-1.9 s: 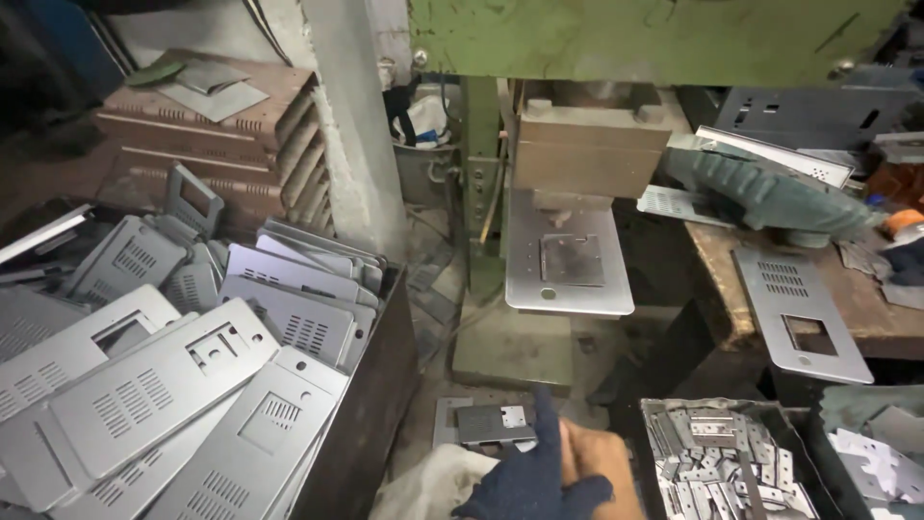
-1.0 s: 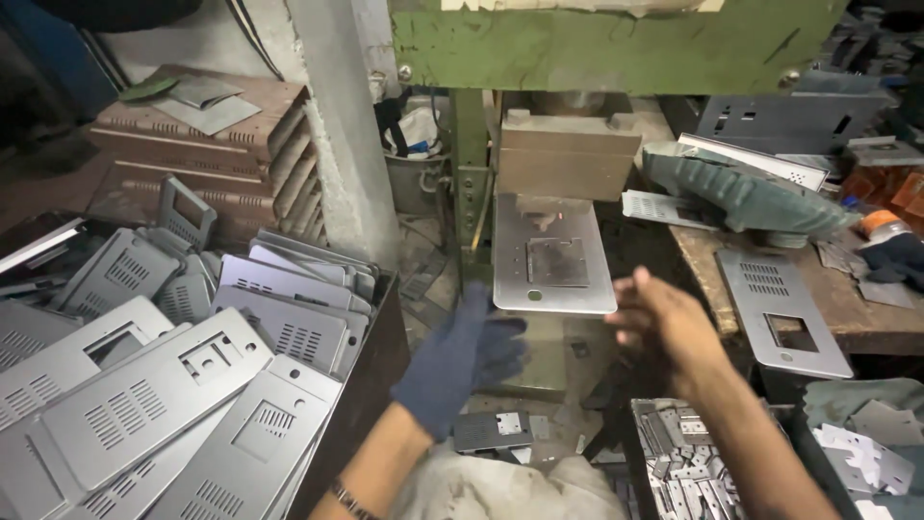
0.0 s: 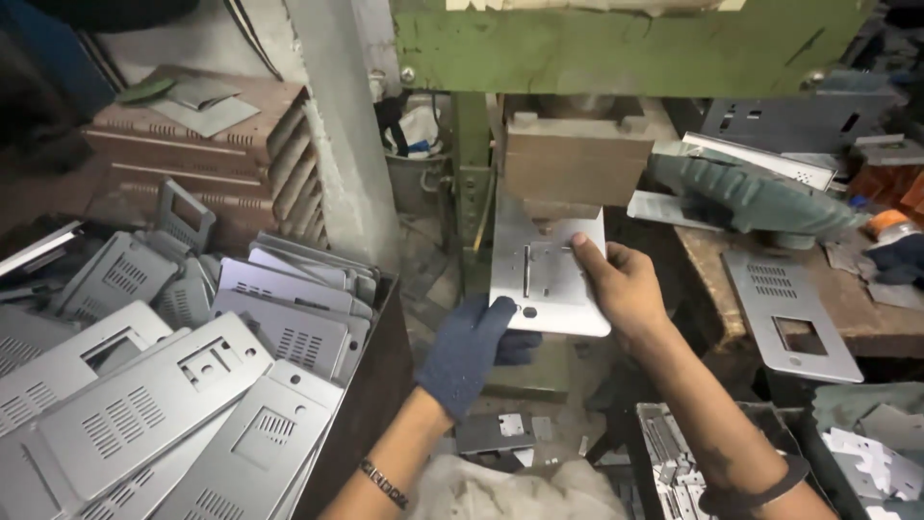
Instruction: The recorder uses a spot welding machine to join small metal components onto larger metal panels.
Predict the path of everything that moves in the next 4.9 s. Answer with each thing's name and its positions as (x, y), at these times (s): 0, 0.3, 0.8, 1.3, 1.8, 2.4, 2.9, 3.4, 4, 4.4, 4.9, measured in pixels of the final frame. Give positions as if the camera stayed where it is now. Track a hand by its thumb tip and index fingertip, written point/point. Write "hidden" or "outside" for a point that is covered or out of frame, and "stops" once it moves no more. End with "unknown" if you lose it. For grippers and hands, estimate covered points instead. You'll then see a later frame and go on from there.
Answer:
vented metal panel with hinged flap: (549, 263) (552, 255) (551, 235) (556, 255) (557, 253) (598, 311) (618, 364) (619, 381) (627, 396) (622, 398) (614, 406)
left hand: (507, 297)/(521, 299) (507, 284)/(519, 289) (510, 255)/(520, 260) (509, 253)/(525, 258) (505, 254)/(522, 257) (517, 372)/(533, 368) (497, 391)/(525, 380) (552, 458)/(556, 439) (477, 373)/(489, 363) (485, 372)/(500, 373) (480, 382)/(493, 384)
right hand: (582, 235)/(571, 252) (583, 232)/(568, 253) (581, 214)/(570, 229) (583, 220)/(575, 232) (594, 221)/(580, 231) (654, 312)/(619, 305) (656, 405)/(650, 379) (658, 426)/(650, 388) (641, 446)/(646, 405) (640, 452)/(646, 411) (640, 452)/(641, 411)

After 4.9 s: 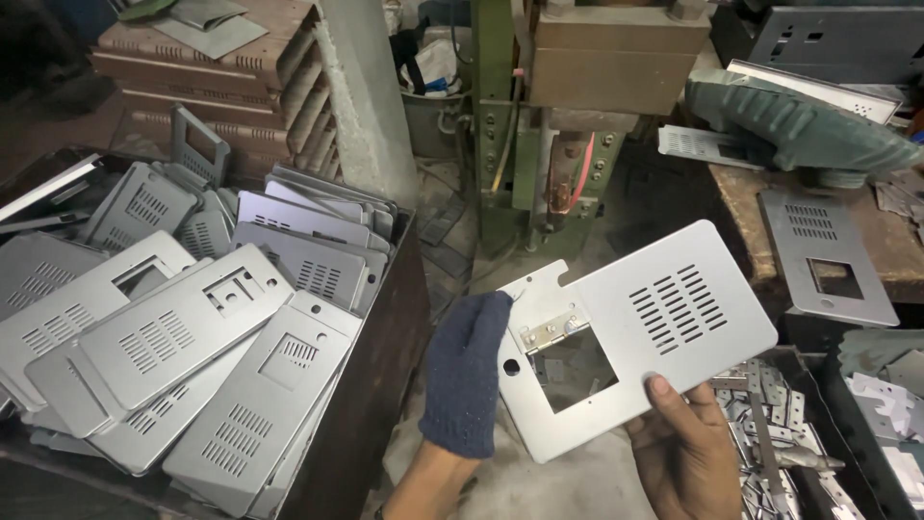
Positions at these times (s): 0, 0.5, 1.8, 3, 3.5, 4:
vented metal panel with hinged flap: (632, 339) (660, 329) (621, 361) (594, 384) (649, 411) (657, 372)
left hand: (498, 308)/(510, 311) (492, 308)/(506, 298) (527, 325)/(535, 314) (522, 385)/(532, 380) (586, 411)/(578, 421) (578, 393)/(587, 374)

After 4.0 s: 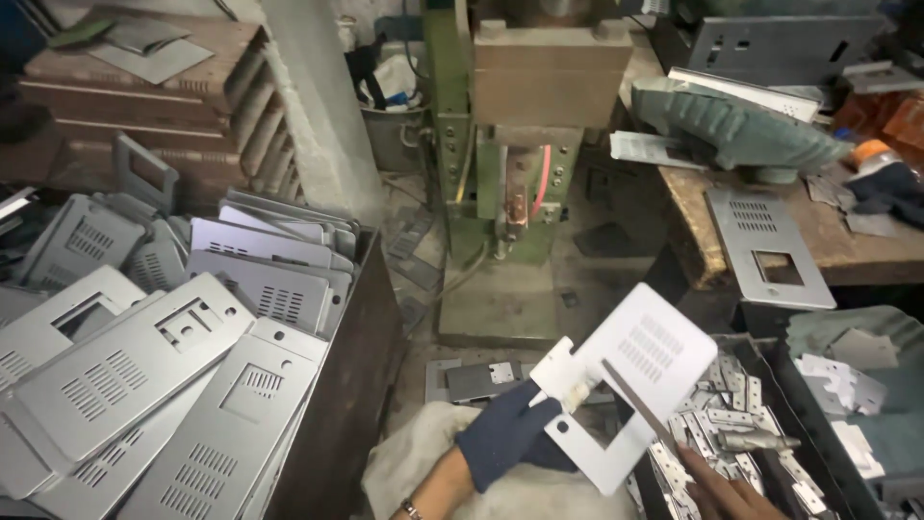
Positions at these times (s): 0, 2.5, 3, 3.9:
vented metal panel with hinged flap: (630, 383) (665, 346) (644, 381) (629, 370)
left hand: (554, 409)/(562, 389) (542, 376)/(570, 372) (567, 432)/(566, 376) (530, 367)/(574, 377)

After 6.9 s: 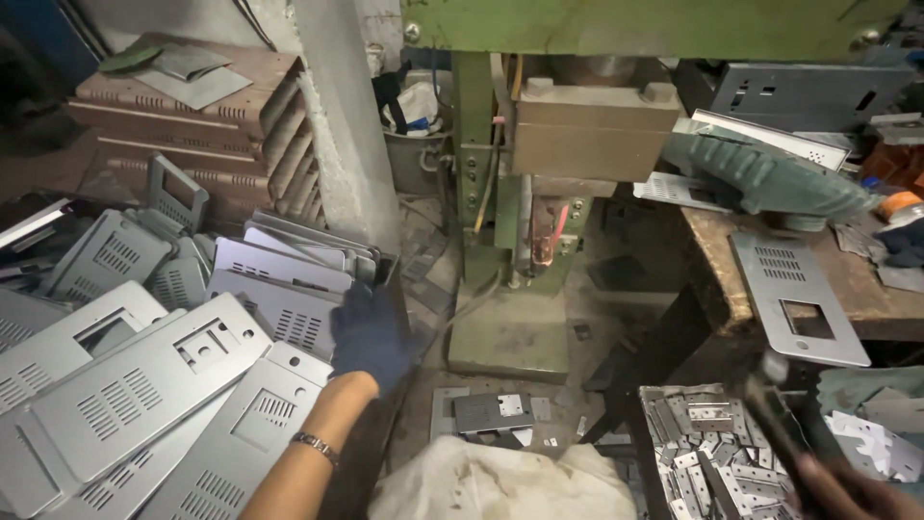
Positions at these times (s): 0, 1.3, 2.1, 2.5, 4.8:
vented metal panel with square cutout: (150, 387) (150, 387) (150, 387) (150, 387) (115, 411)
long flat metal file: (780, 430) (616, 207) hidden hidden hidden
left hand: (423, 329)/(376, 284) (394, 349)/(368, 297) (402, 343)/(367, 296) (401, 347)/(369, 293) (189, 341)/(147, 333)
right hand: (828, 428)/(826, 422) (626, 236)/(644, 199) (647, 182)/(664, 166) (600, 218)/(580, 139) unknown

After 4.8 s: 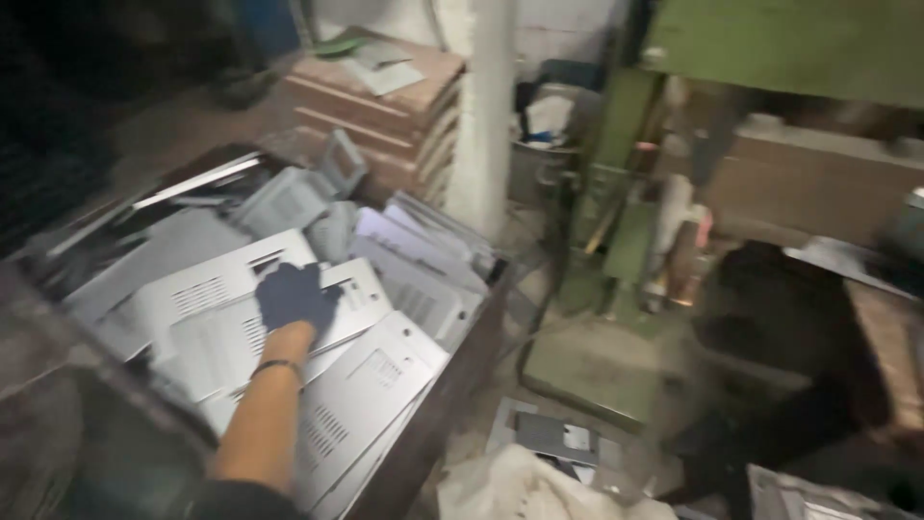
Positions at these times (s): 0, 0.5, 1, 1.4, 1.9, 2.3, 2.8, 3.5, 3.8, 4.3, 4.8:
vented metal panel with square cutout: (277, 329) (303, 328) (418, 275) (586, 461) (627, 447) (613, 429) (620, 429) (647, 422) (648, 416) (656, 423) (650, 398)
small metal hinge: hidden hidden hidden hidden hidden hidden hidden (786, 480) (706, 447) (682, 462) (691, 441)
left hand: (339, 290)/(311, 274) (343, 289)/(323, 277) (422, 270)/(417, 241) (636, 434)/(654, 412) unknown

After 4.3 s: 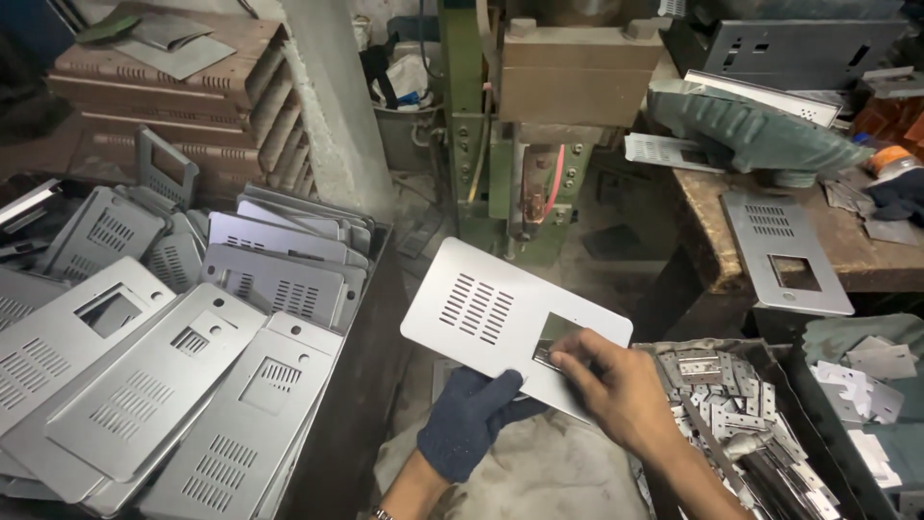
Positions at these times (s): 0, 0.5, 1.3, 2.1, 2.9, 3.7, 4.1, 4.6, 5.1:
vented metal panel with square cutout: (514, 329) (504, 309) (501, 293) (492, 266) (489, 181) (492, 179) (513, 178) (507, 180) (513, 174)
small metal hinge: (549, 354) (551, 334) (549, 320) (545, 281) (540, 183) hidden hidden hidden hidden
left hand: (513, 374)/(528, 352) (499, 354)/(512, 327) (484, 336)/(500, 315) (478, 296)/(480, 269) (481, 193)/(480, 190) (422, 191)/(425, 183) (447, 193)/(445, 182) (449, 188)/(447, 180) (444, 182)/(443, 172)
right hand: (558, 358)/(561, 351) (602, 364)/(600, 346) (588, 359)/(583, 345) (595, 312)/(592, 304) (587, 198)/(586, 203) (593, 195)/(594, 198) (606, 198)/(616, 204) (612, 200)/(607, 198) (619, 203)/(621, 205)

